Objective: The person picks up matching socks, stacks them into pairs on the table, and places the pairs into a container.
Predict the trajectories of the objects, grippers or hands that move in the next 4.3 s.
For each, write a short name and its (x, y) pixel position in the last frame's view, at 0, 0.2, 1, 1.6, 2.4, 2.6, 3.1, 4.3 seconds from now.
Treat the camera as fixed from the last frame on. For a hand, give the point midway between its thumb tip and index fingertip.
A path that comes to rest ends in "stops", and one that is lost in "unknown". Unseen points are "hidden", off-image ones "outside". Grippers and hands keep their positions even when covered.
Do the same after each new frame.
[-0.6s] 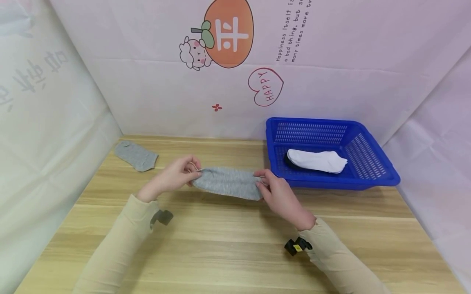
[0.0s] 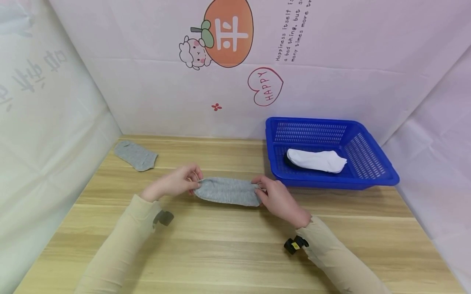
left hand: (205, 183) (204, 184) (204, 185) (200, 191) (199, 193) (198, 193) (199, 193) (189, 177)
right hand: (257, 187) (256, 188) (255, 191) (254, 195) (254, 194) (254, 194) (253, 194) (246, 188)

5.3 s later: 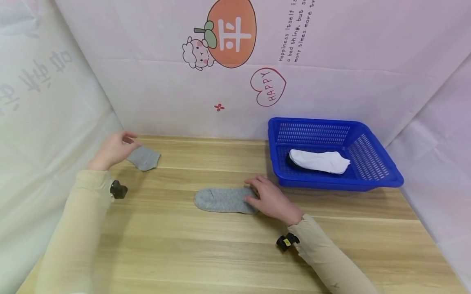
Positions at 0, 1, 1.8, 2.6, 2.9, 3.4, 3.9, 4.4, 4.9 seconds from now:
gray ankle sock: (142, 156) (141, 155) (142, 157) (143, 160) (149, 160) (163, 157) (179, 159) (186, 163) (181, 163)
left hand: (144, 140) (137, 159) (142, 163) (139, 162) (145, 161) (159, 159) (177, 159) (185, 162) (176, 150)

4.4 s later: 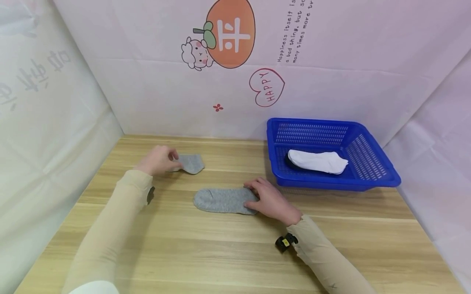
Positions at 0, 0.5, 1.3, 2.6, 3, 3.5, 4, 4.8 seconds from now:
gray ankle sock: (185, 163) (180, 163) (180, 163) (177, 163) (179, 165) (180, 165) (183, 164) (184, 150)
left hand: (184, 162) (175, 150) (162, 151) (163, 161) (168, 162) (172, 159) (174, 152) (175, 135)
right hand: (248, 195) (242, 184) (221, 166) (203, 159) (205, 160) (204, 165) (210, 160) (206, 149)

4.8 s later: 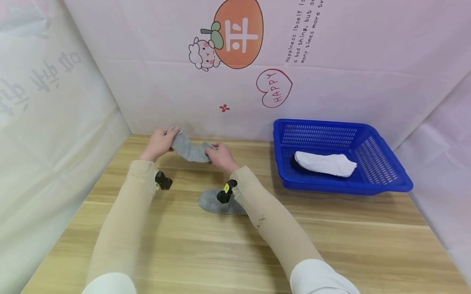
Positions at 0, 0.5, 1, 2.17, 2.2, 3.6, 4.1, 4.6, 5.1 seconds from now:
gray ankle sock: (190, 150) (196, 148) (204, 139) (219, 143) (219, 143) (232, 158) (231, 169) (229, 181) (230, 194)
left hand: (181, 135) (186, 131) (184, 128) (188, 132) (188, 132) (204, 145) (206, 154) (205, 168) (208, 186)
right hand: (212, 149) (216, 147) (231, 136) (254, 137) (254, 138) (266, 154) (263, 165) (257, 177) (258, 185)

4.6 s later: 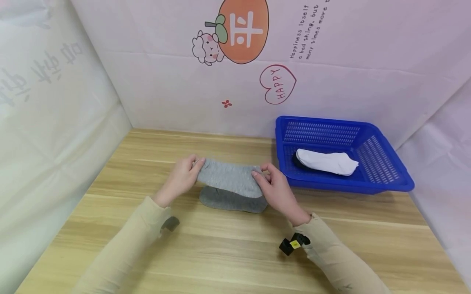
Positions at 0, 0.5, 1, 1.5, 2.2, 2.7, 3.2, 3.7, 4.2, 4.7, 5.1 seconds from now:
gray ankle sock: (231, 177) (232, 191) (233, 196) (233, 197) stops
left hand: (207, 164) (210, 182) (209, 189) (209, 190) (209, 190) (213, 194) stops
right hand: (259, 174) (260, 183) (261, 188) (261, 190) (261, 191) (261, 191) (260, 192) (260, 193) (261, 195) stops

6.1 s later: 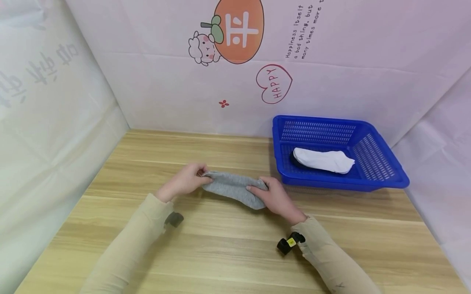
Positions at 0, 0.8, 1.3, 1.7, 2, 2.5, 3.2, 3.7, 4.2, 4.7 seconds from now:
gray ankle sock: (235, 188) (235, 173) (238, 164) (242, 158) (248, 155) (263, 147) (279, 132) (298, 116) (317, 100) (337, 94)
left hand: (214, 180) (222, 155) (218, 149) (214, 144) (217, 143) (231, 137) (250, 120) (271, 105) (289, 89) (304, 82)
right hand: (260, 190) (253, 175) (262, 161) (274, 155) (282, 151) (296, 142) (309, 127) (328, 115) (345, 101) (364, 95)

